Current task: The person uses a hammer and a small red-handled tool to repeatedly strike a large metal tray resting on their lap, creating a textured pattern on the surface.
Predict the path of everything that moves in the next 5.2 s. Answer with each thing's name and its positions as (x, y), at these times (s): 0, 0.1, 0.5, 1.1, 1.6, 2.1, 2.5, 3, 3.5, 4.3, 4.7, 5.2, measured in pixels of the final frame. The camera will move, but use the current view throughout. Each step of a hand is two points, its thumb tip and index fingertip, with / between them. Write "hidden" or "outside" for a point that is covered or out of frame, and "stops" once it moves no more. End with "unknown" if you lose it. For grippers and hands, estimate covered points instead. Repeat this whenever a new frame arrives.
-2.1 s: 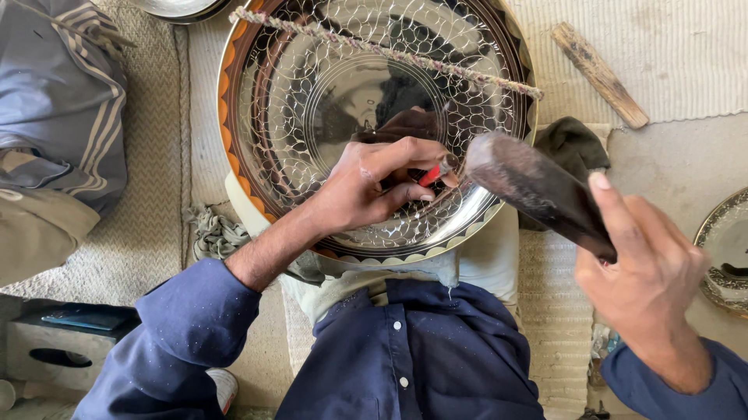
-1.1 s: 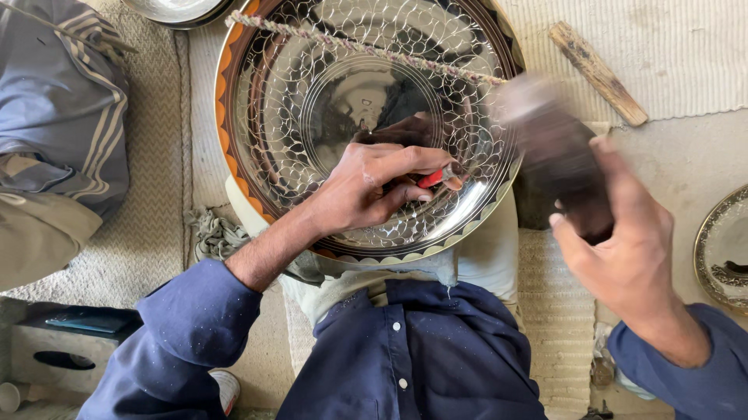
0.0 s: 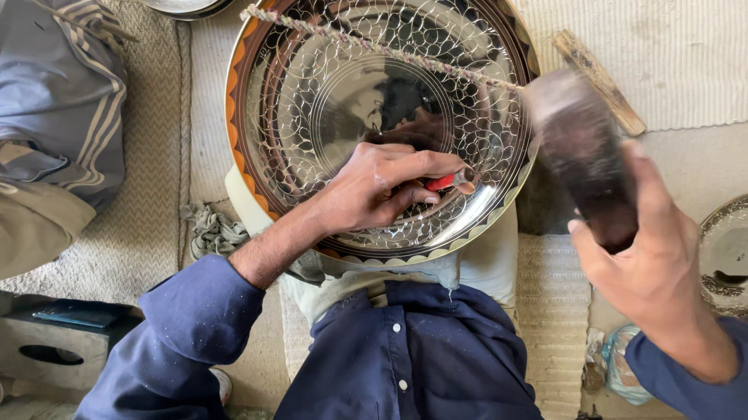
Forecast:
dark wooden mallet bar: (584, 161) (537, 191) (547, 193) (592, 195) (654, 210) (530, 173) (566, 152) (545, 179) (714, 156) (703, 176) (542, 165) (593, 137)
right hand: (589, 220)/(613, 153) (593, 219)/(597, 155) (600, 232)/(598, 169) (552, 234)/(620, 193) (555, 246)/(654, 219) (562, 232)/(600, 166) (577, 227)/(613, 145) (591, 226)/(600, 157) (608, 224)/(721, 172) (597, 206)/(669, 157) (583, 210)/(583, 145) (588, 211)/(607, 128)

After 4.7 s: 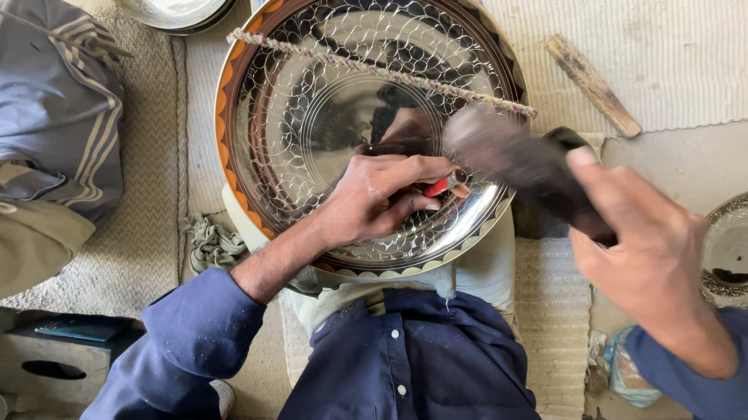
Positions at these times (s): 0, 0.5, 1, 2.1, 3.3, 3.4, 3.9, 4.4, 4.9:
dark wooden mallet bar: (534, 173) (583, 145) (552, 184) (529, 151) (557, 88) (517, 143) (523, 126) (559, 97) (520, 152)
small red-handled chisel: (438, 187) (440, 187) (440, 190) (422, 170) (425, 164) (425, 170) (428, 166) (431, 168) (431, 173)
left hand: (433, 202)/(451, 163) (434, 204)/(453, 162) (426, 206)/(454, 165) (429, 185)/(421, 140) (430, 183)/(425, 145) (430, 184)/(429, 152) (430, 185)/(433, 143) (430, 189)/(434, 148) (433, 191)/(435, 153)
right hand: (576, 216)/(574, 154) (581, 217)/(596, 137) (605, 228)/(589, 160) (630, 167)/(555, 120) (587, 159)/(562, 82) (595, 165)/(549, 99) (571, 168)/(558, 94) (576, 177)/(567, 96) (587, 179)/(552, 115)

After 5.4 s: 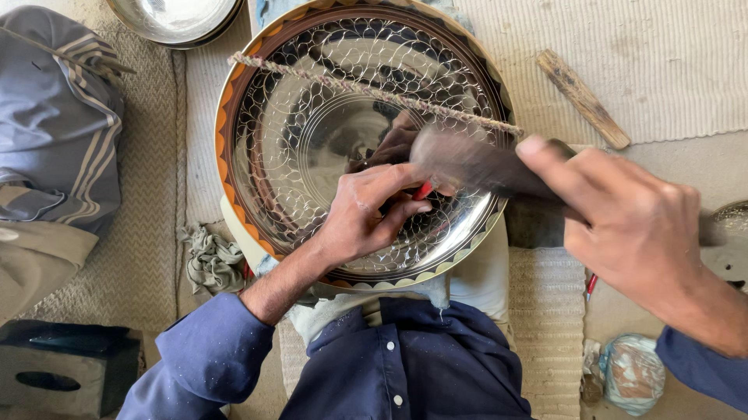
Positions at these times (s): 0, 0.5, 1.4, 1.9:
dark wooden mallet bar: (514, 173) (521, 152) (523, 133) (508, 174)
right hand: (562, 200)/(556, 126) (579, 192)/(556, 131) (557, 193)/(561, 111) (573, 193)/(528, 144)

